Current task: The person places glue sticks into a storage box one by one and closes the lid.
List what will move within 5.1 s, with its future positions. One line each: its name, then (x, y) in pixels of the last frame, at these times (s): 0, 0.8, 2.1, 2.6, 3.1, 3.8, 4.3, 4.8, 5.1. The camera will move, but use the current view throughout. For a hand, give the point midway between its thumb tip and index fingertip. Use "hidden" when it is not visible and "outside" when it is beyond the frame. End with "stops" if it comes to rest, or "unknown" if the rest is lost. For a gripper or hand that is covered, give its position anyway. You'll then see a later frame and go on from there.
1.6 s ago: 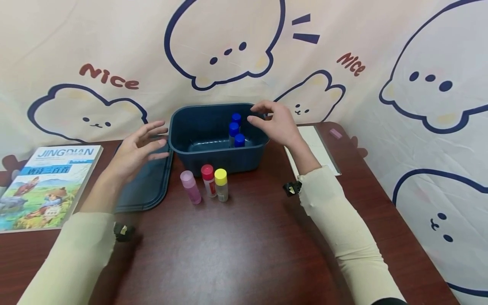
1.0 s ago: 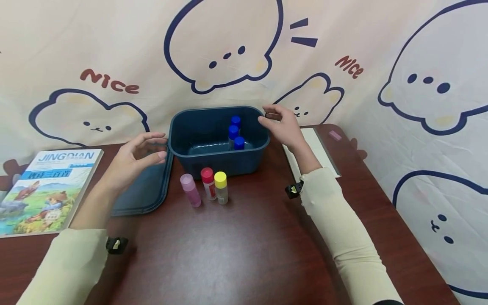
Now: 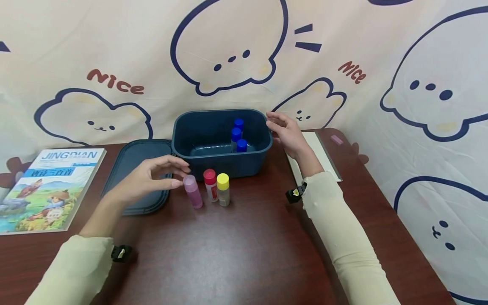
translucent pink glue stick: (193, 191) (193, 191) (182, 177) (180, 169) (178, 160) (180, 153) (182, 142) (186, 134) (193, 133)
left hand: (179, 173) (189, 181) (175, 165) (167, 155) (160, 148) (155, 140) (154, 131) (166, 121) (177, 117)

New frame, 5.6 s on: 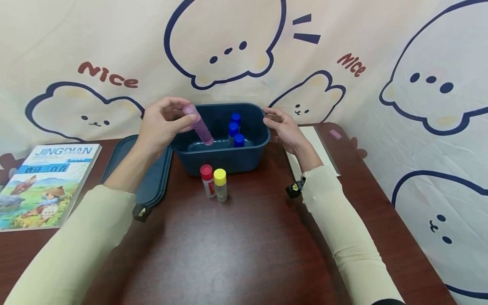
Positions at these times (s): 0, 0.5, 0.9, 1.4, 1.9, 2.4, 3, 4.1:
translucent pink glue stick: (198, 125) (205, 124) (212, 128) (214, 128) stops
left hand: (190, 109) (198, 109) (208, 114) (211, 114) (214, 117) (212, 118) (211, 114) (201, 114)

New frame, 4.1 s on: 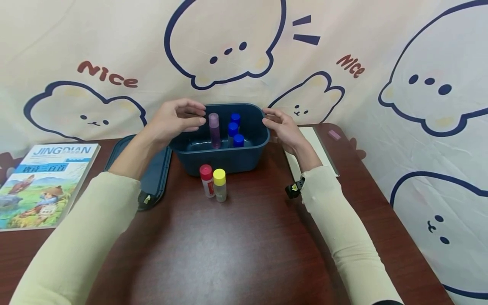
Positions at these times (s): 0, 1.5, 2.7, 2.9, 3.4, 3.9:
red-capped glue stick: (207, 181) (207, 181) (207, 181) (207, 182) (201, 175) (199, 164)
left hand: (200, 114) (201, 153) (206, 174) (205, 175) (198, 168) (196, 153)

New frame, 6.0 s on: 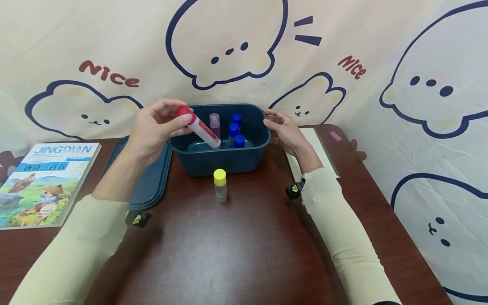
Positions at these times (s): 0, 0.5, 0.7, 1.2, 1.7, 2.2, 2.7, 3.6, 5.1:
red-capped glue stick: (199, 127) (206, 128) (210, 129) (212, 131) (218, 135) stops
left hand: (185, 109) (196, 111) (201, 113) (209, 120) (216, 128) (218, 131) (218, 130) (212, 127) (211, 133)

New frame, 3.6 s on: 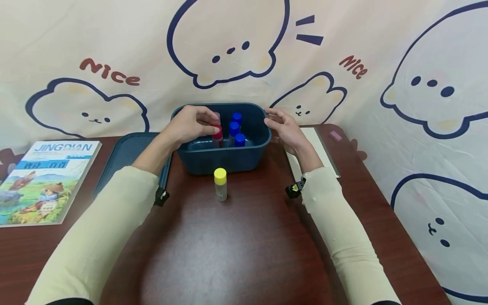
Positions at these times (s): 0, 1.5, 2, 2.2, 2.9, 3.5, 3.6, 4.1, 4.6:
left hand: (213, 126) (212, 133) (213, 141) (214, 148) (221, 169) (223, 174) (223, 174) (220, 177) (219, 173)

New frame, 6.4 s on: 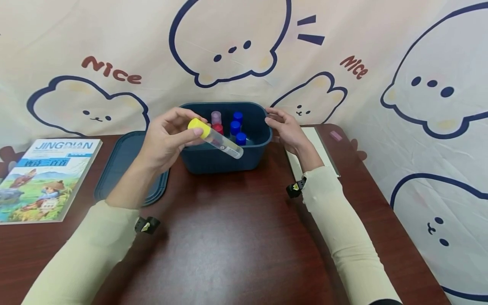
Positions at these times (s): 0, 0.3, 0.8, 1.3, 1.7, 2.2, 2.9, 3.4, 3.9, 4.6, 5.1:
yellow-capped glue stick: (216, 139) (209, 131) (203, 127) (201, 129) (201, 130) (202, 130) (204, 130) stops
left hand: (194, 123) (186, 116) (184, 111) (191, 114) (195, 116) (199, 119) (202, 120) (204, 123) (205, 125) (204, 118) (194, 116)

